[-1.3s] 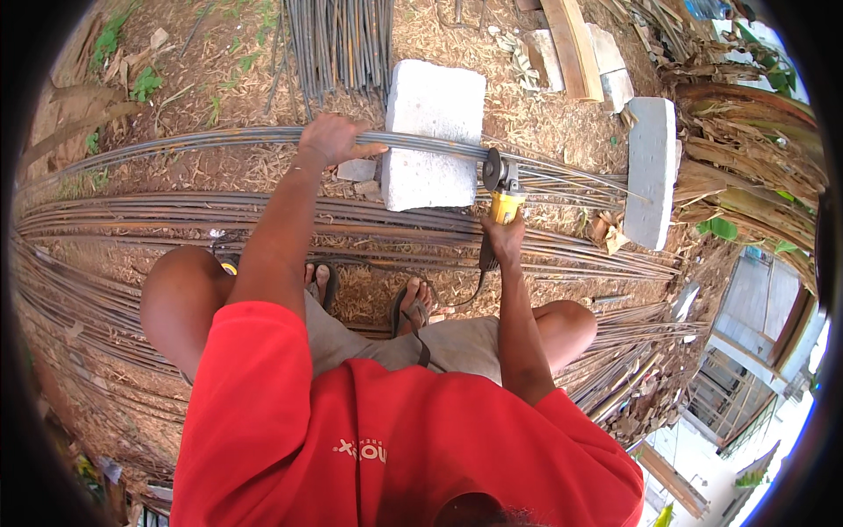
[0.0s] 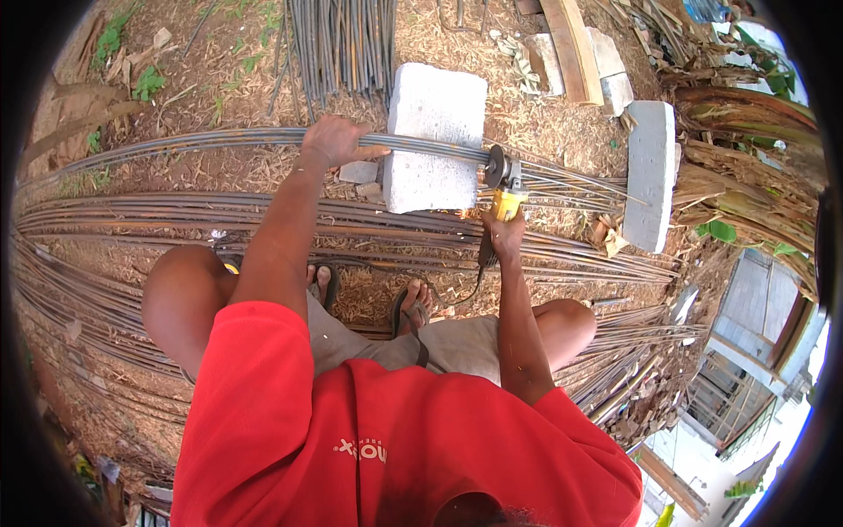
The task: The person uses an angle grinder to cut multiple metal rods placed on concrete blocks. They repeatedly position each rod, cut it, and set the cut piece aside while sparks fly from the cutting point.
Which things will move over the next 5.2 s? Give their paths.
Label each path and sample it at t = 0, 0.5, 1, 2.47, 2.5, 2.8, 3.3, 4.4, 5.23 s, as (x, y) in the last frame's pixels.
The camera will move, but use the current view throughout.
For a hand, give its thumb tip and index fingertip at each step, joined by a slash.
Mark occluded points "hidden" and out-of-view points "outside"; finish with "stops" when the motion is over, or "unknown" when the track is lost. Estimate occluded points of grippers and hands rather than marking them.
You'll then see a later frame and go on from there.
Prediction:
yellow and gray angle grinder: (506, 204) (506, 203) (505, 205) (602, 218) (608, 222) (619, 251) (610, 226) hidden hidden
bundle of long steel rods: (290, 136) (290, 135) (289, 134) (287, 139) (287, 139) (290, 135) (382, 188) stops
left hand: (387, 157)/(363, 131) (388, 157)/(368, 128) (389, 154)/(363, 134) (383, 159)/(362, 130) (383, 158)/(361, 130) (380, 149)/(357, 122) (442, 336)/(443, 312) (594, 466)/(547, 456) (590, 477)/(544, 468)
right hand: (485, 214)/(495, 207) (484, 211)/(495, 202) (485, 212)/(496, 205) (584, 209)/(583, 208) (594, 212)/(591, 212) (612, 238)/(607, 236) (609, 209)/(605, 207) unknown

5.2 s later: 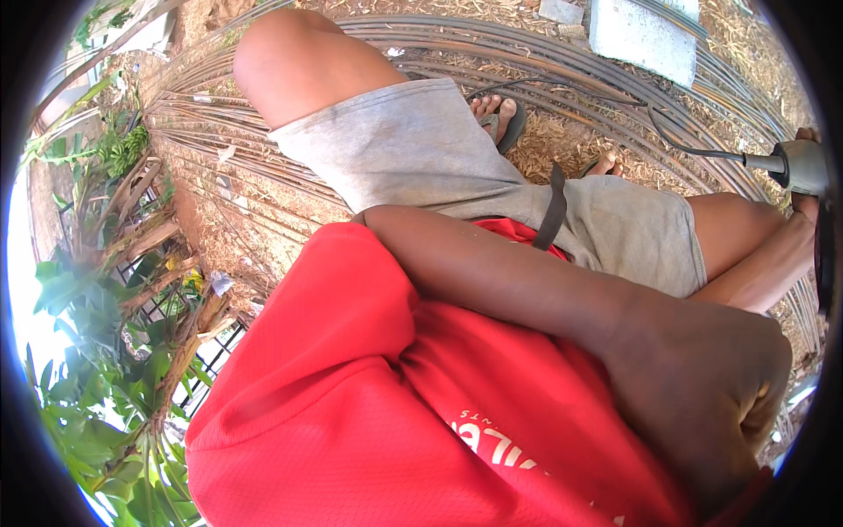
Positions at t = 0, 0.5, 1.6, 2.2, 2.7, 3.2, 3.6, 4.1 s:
left hand: (700, 520)/(666, 459) (677, 513)/(648, 443) (665, 504)/(650, 424) (663, 526)/(666, 441) (630, 515)/(641, 422) (608, 512)/(635, 414) (518, 476)/(586, 385) (651, 139)/(614, 94)

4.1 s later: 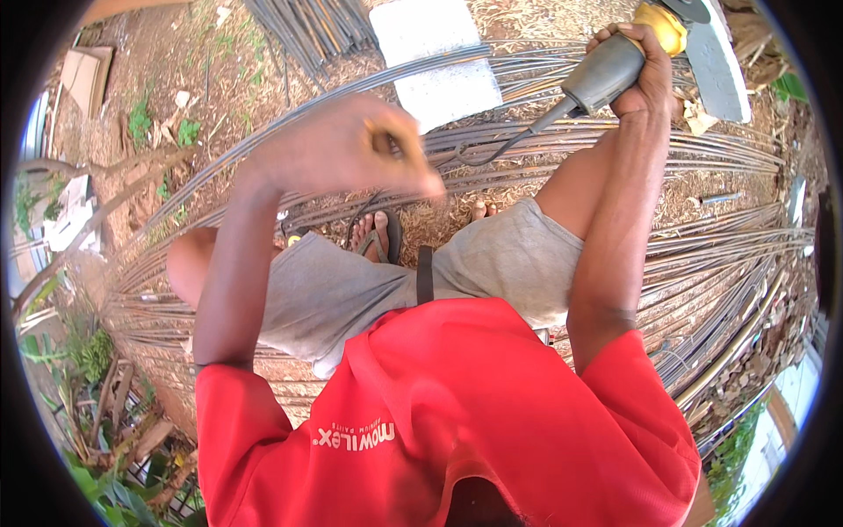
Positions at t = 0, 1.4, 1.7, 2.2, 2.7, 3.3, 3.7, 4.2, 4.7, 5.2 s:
yellow and gray angle grinder: (632, 49) (702, 147) (705, 144) (709, 178) (694, 133) (701, 120) (718, 162) (714, 150) (709, 145) (718, 170)
bundle of long steel rods: (310, 108) (344, 90) (399, 51) (388, 71) (305, 108) (318, 105) (318, 104) (322, 83) (329, 88) (337, 84)
left hand: (428, 199)/(400, 182) (326, 96)/(297, 117) (386, 56)/(349, 78) (542, 52)/(513, 37) (410, 63)/(393, 44) (325, 112)/(306, 119) (325, 107)/(307, 121) (388, 62)/(355, 66) (337, 88)/(318, 103) (340, 90)/(315, 103)
right hand: (622, 24)/(614, 25) (690, 128)/(684, 126) (694, 126)/(688, 121) (695, 162)/(691, 160) (682, 118)/(676, 118) (688, 100)/(681, 99) (709, 147)/(704, 148) (705, 134)/(700, 131) (702, 127)/(696, 125) (709, 151)/(703, 151)

